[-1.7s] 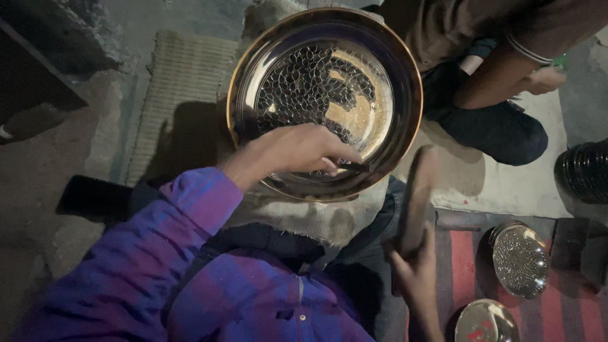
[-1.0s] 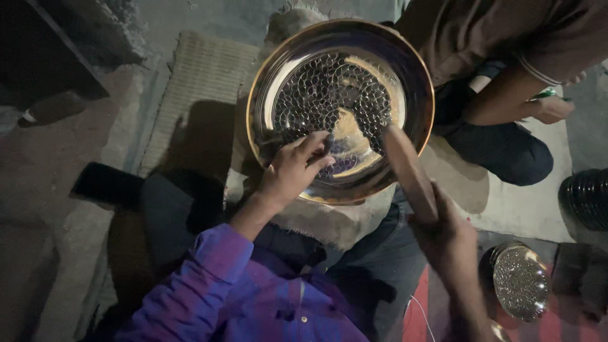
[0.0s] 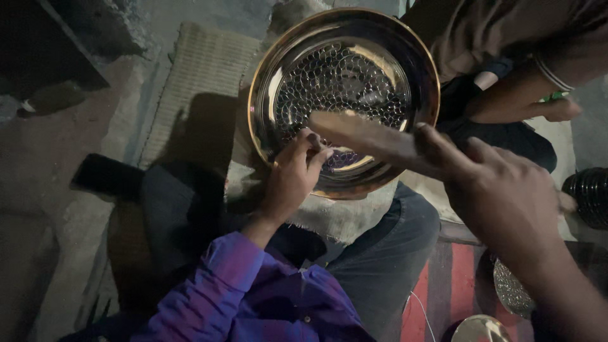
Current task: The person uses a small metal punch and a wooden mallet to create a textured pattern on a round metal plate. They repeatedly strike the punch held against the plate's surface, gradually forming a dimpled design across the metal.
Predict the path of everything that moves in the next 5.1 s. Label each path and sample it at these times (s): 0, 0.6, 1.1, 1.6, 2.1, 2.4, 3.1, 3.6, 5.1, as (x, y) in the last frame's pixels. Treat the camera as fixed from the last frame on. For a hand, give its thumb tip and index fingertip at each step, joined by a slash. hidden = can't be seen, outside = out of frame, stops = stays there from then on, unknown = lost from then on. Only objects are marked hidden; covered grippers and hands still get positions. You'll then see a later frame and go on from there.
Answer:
wooden mallet stick: (418, 155) (427, 147) (422, 135) (432, 187) (415, 233) (410, 224) (443, 217) (421, 188) (420, 232)
small metal punch: (316, 144) (325, 143) (331, 142) (356, 156) (357, 160) (359, 167) (361, 167) (348, 147) (355, 165)
left hand: (330, 153)/(318, 143) (332, 155)/(322, 139) (336, 158)/(333, 132) (339, 164)/(368, 149) (348, 173)/(368, 151) (351, 176)/(376, 161) (348, 177)/(373, 161) (344, 164)/(355, 137) (350, 178)/(374, 168)
right hand: (456, 173)/(426, 130) (435, 155)/(420, 115) (440, 164)/(429, 119) (435, 216)/(451, 176) (389, 270)/(412, 244) (392, 262)/(423, 226) (404, 235)/(441, 212) (425, 220)/(444, 180) (396, 244)/(430, 224)

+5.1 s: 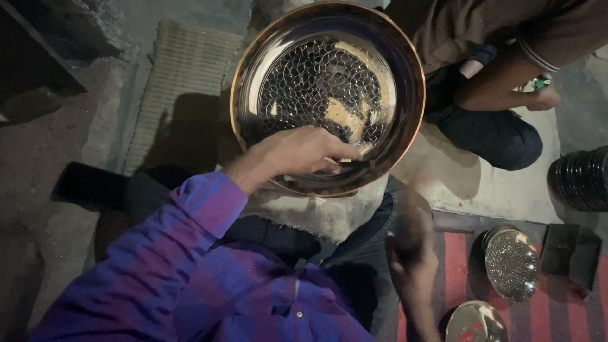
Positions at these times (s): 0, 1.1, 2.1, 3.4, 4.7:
wooden mallet stick: (413, 223) (422, 225) (407, 201) (403, 133) (391, 129)
small metal punch: (346, 161) (347, 167) (346, 161) (267, 150) (309, 133)
left hand: (341, 173)/(365, 162) (339, 177)/(362, 164) (342, 172)/(362, 153) (283, 168)/(272, 144) (315, 147)/(312, 121)
right hand: (390, 237)/(423, 215) (386, 240)/(420, 209) (404, 231)/(436, 199) (381, 179)/(412, 140) (411, 161)/(414, 110)

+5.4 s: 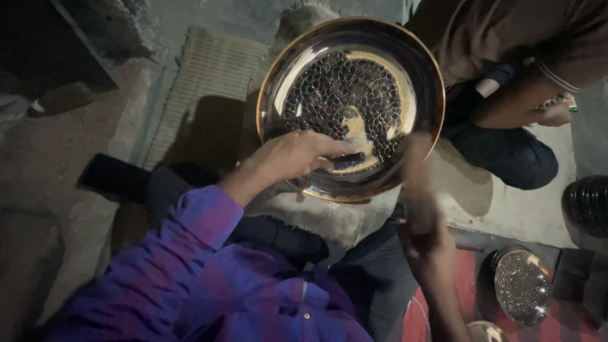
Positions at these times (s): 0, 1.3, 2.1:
wooden mallet stick: (419, 198) (418, 181) (389, 139)
small metal punch: (346, 159) (327, 140) (308, 143)
left hand: (335, 167)/(359, 147) (329, 157)/(330, 126) (319, 157)/(308, 133)
right hand: (402, 224)/(428, 196) (416, 213)/(436, 174) (415, 166)/(407, 125)

